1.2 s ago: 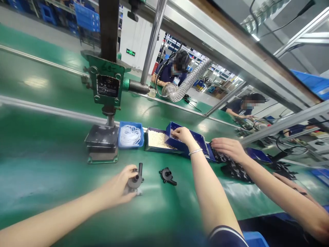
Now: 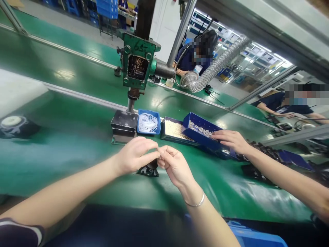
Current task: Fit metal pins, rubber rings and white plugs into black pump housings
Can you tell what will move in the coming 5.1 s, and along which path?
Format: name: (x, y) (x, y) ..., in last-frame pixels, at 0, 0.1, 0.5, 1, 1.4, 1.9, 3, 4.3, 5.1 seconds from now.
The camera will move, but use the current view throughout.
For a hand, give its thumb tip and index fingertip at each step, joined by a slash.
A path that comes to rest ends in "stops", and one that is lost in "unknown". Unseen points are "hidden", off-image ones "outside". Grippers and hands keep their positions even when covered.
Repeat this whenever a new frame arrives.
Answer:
black pump housing: (150, 168) (150, 168) (150, 168) (153, 164) (153, 164) (151, 164) (150, 163) (146, 160) (151, 162)
left hand: (158, 154)/(160, 151) (156, 154)/(157, 152) (146, 158)/(144, 160) (143, 165)/(147, 162) (150, 174)/(155, 157) (152, 175)/(155, 158) (150, 174)/(155, 155) (152, 173)/(151, 145) (150, 174)/(156, 158)
right hand: (160, 149)/(160, 156) (162, 148)/(160, 153) (172, 152)/(171, 149) (170, 155)/(171, 154) (161, 162)/(161, 164) (183, 151)/(180, 144) (166, 141)/(166, 142) (155, 154)/(149, 153) (193, 127)/(196, 129)

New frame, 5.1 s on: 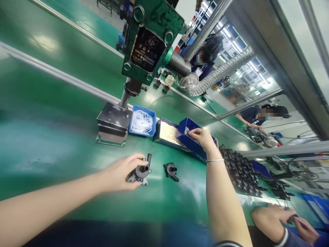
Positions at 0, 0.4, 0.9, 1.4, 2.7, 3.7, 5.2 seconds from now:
black pump housing: (141, 172) (141, 171) (140, 171) (140, 172) (131, 159) (138, 165) (213, 176)
left hand: (137, 182)/(146, 164) (137, 182)/(147, 163) (137, 183)/(146, 163) (137, 182)/(146, 163) (133, 168)/(137, 150) (135, 176)/(143, 157) (136, 193)/(146, 172)
right hand: (187, 133)/(190, 134) (183, 142)/(184, 143) (142, 184)/(137, 182) (144, 187)/(137, 180) (134, 184)/(133, 188) (140, 183)/(133, 172) (204, 185)/(214, 178)

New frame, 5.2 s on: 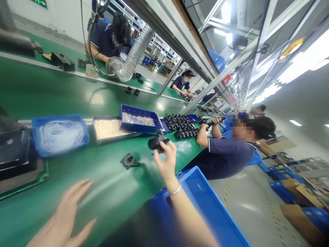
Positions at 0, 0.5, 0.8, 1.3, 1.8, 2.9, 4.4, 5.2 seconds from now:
black pump housing: (158, 143) (174, 135) (173, 131) hidden hidden hidden hidden hidden
black pump cover with spout: (129, 161) (129, 161) (129, 161) (129, 161) (129, 161) (129, 161) (126, 160) (65, 169)
metal shaft pin: hidden hidden hidden hidden hidden (67, 167) hidden (76, 155)
small white plug: hidden hidden hidden hidden hidden (62, 173) (126, 153) (74, 151)
right hand: (156, 154)/(160, 145) (175, 136)/(176, 132) (171, 132)/(170, 129) (155, 122)/(157, 122) (159, 121)/(161, 121) (73, 163)/(77, 164) (124, 160)/(123, 161) (74, 159)/(75, 161)

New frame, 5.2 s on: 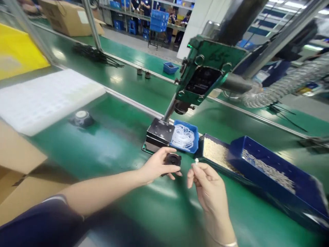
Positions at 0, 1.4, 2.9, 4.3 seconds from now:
black pump cover with spout: (172, 161) (171, 163) (181, 167) (167, 173)
black pump body with white rotor: (82, 120) (82, 120) (94, 130) (151, 175)
metal shaft pin: (196, 165) (180, 170) (173, 174) hidden
small white plug: (196, 161) (179, 166) hidden hidden
left hand: (182, 170)/(177, 154) (174, 169)/(180, 157) (99, 141)/(106, 124) (158, 190)/(163, 166)
right hand: (194, 167)/(192, 168) (182, 173)/(177, 175) (184, 167)/(179, 164) (158, 170)/(165, 173)

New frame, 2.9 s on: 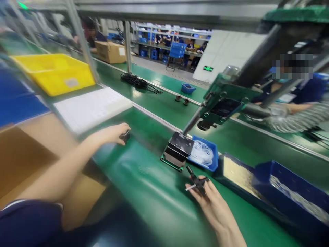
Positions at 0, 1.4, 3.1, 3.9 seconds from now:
black pump cover with spout: (198, 184) (181, 183) (192, 138) (189, 138)
black pump body with white rotor: (124, 135) (172, 184) (189, 143) (185, 144)
metal press lever with red knob: (296, 72) hidden hidden (306, 147)
left hand: (125, 145)/(132, 132) (176, 200)/(181, 177) (196, 154)/(192, 135) (192, 152)/(189, 133)
right hand: (203, 181)/(197, 178) (176, 180)/(183, 184) unknown

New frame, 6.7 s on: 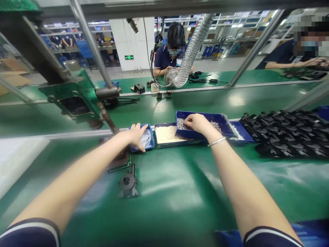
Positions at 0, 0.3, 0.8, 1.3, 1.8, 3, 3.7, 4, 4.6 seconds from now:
left hand: (145, 153)/(148, 125) (143, 153)/(146, 125) (117, 157)/(121, 138) (118, 157)/(121, 138) stops
right hand: (187, 123)/(186, 125) (187, 123)/(186, 125) (185, 123)/(186, 125) (185, 123)/(187, 125) (184, 124)/(187, 125) (184, 124)/(187, 126) (185, 120)/(189, 121) (188, 114)/(193, 117) (133, 161)/(137, 163)

